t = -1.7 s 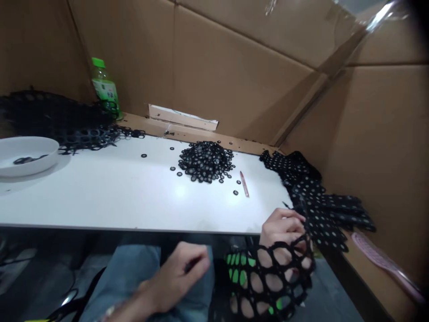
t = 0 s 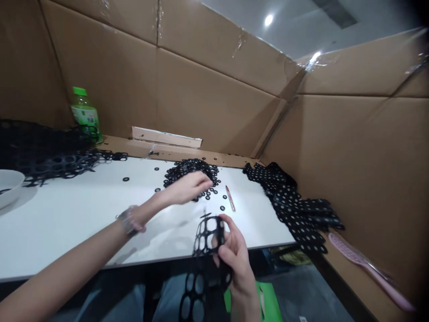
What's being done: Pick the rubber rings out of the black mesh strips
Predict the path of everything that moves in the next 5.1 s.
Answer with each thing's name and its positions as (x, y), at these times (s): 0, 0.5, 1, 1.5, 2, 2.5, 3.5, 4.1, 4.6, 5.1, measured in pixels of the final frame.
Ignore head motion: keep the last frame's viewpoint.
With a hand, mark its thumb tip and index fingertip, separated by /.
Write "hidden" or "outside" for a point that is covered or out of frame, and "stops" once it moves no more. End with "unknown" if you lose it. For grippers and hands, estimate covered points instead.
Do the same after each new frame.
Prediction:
black mesh strip, mostly empty holes: (204, 267) (183, 277) (184, 292) (203, 276) (207, 282) (209, 288) (186, 281) (176, 292) (177, 295) (173, 284)
black rubber ring: hidden hidden hidden hidden hidden hidden hidden (195, 251) (181, 225) hidden
left hand: (210, 185)/(209, 190) (205, 240)/(201, 240) (199, 246)/(197, 260) (212, 206)/(206, 219) (210, 208)/(202, 221) (201, 260)/(190, 268) (204, 180)/(204, 178) (192, 247)/(187, 249) (179, 219)/(167, 239) (200, 179)/(192, 180)
right hand: (222, 246)/(222, 217) (208, 253)/(203, 245) (202, 264)/(199, 253) (217, 252)/(212, 259) (222, 253)/(219, 269) (230, 256)/(222, 265) (205, 249)/(205, 239) (197, 261)/(190, 258) (200, 282)/(193, 272) (200, 269)/(182, 271)

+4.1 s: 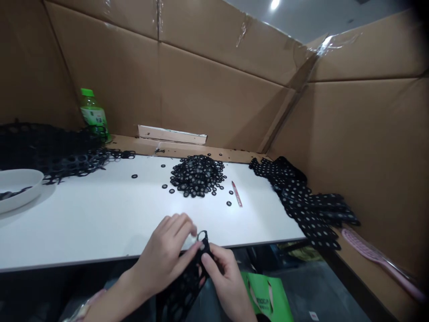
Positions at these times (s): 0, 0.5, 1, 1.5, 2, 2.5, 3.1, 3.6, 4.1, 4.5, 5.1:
black mesh strip, mostly empty holes: (184, 284) (185, 287) (182, 276) (179, 288) (182, 272) (186, 270) (184, 279) (183, 255) (178, 287) (182, 275) (186, 270)
black rubber ring: (202, 245) (187, 220) hidden hidden hidden hidden hidden hidden hidden hidden hidden
black rubber ring: hidden hidden hidden hidden (208, 266) (208, 245) (190, 206) hidden hidden hidden hidden
left hand: (199, 242)/(194, 244) (185, 215)/(174, 234) (205, 175)/(197, 177) (208, 265)/(193, 265) (184, 175)/(180, 186) (214, 242)/(203, 235) (188, 201)/(182, 216) (204, 168)/(198, 172) (205, 253)/(193, 260) (195, 163)/(191, 170) (209, 250)/(207, 244)
right hand: (204, 256)/(197, 252) (208, 275)/(200, 266) (206, 263)/(190, 264) (212, 254)/(211, 230) (211, 266)/(213, 231) (214, 248)/(230, 223) (210, 256)/(228, 228) (208, 251)/(221, 225) (206, 253)/(223, 227) (210, 252)/(221, 227) (209, 244)/(229, 219)

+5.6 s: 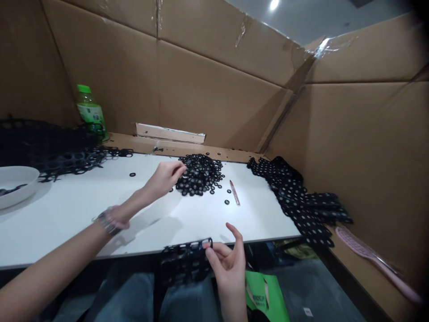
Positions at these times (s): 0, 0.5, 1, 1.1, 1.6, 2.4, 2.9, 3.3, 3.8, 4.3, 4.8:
black mesh strip, mostly empty holes: (184, 264) (193, 252) (192, 256) (192, 248) (187, 244) (186, 255) (190, 256) (188, 248) (190, 244) (191, 258) (198, 253)
black rubber ring: hidden hidden hidden hidden hidden hidden (205, 228) (190, 190) hidden hidden hidden
left hand: (188, 170)/(186, 178) (219, 236)/(213, 229) (205, 231)/(201, 240) (197, 211)/(195, 219) (206, 180)/(203, 180) (187, 172)/(185, 180) (209, 226)/(206, 217) (189, 188)/(189, 194) (206, 199)/(207, 195) (208, 234)/(207, 236) (210, 226)/(211, 231)
right hand: (209, 246)/(227, 226) (219, 230)/(226, 218) (210, 240)/(231, 221) (211, 241)/(233, 221) (212, 235)/(223, 218) (205, 238)/(221, 221) (208, 236)/(225, 216) (207, 247)/(225, 224) (214, 244)/(228, 220) (211, 245)/(232, 220) (215, 236)/(238, 220)

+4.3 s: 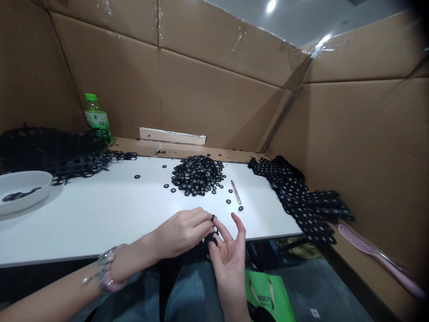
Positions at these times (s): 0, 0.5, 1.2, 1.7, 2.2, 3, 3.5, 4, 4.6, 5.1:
black mesh strip, mostly empty holes: (194, 252) (200, 248) (200, 253) (199, 236) (195, 253) (196, 242) (196, 243) (199, 244) (179, 307) (179, 275)
left hand: (209, 230)/(209, 232) (211, 223)/(212, 227) (211, 223)/(210, 230) (201, 174)/(201, 173) (214, 239)/(201, 240) (198, 174)/(192, 175) (205, 195)/(201, 192) (205, 227)/(205, 230) (186, 266)/(179, 276) (175, 242)/(170, 261)
right hand: (213, 239)/(233, 217) (216, 232)/(238, 217) (218, 234)/(234, 217) (222, 233)/(233, 213) (212, 237)/(227, 215) (215, 229)/(225, 216) (211, 234)/(223, 217) (220, 240)/(230, 227) (181, 285)/(175, 258) (190, 255)/(191, 245)

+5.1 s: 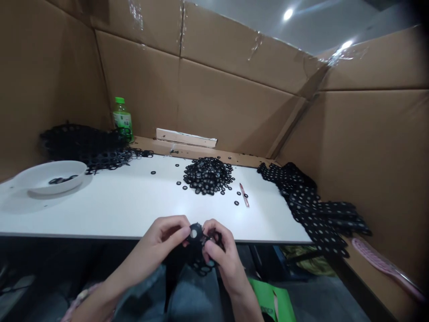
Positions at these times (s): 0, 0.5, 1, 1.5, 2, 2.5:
black mesh strip, mostly empty holes: (193, 258) (188, 272) (199, 262) (204, 250) (206, 262) (205, 261)
black rubber ring: (194, 233) (200, 234) (206, 234) (211, 231) (210, 244) (207, 221)
left hand: (191, 229)/(186, 246) (198, 239)/(202, 230) (202, 237)/(208, 235) (207, 231)/(208, 228) (206, 245)/(208, 252) (203, 224)/(203, 232)
right hand: (204, 242)/(203, 235) (203, 240)/(205, 237) (208, 238)/(209, 240) (214, 237)/(214, 234) (213, 245)/(213, 249) (228, 244)/(214, 232)

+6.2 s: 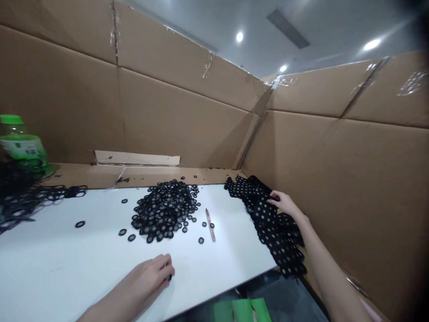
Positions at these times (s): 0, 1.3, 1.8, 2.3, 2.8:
black mesh strip filled with rings: (283, 215) (194, 252) (146, 290) (141, 294) (136, 297)
pink pen-shaped pick: (210, 224) (210, 224) (210, 224) (209, 221) (167, 219)
left hand: (167, 275)/(171, 282) (204, 215)/(212, 195) (99, 275)/(98, 264) (85, 276)/(82, 289) (82, 275)/(75, 293)

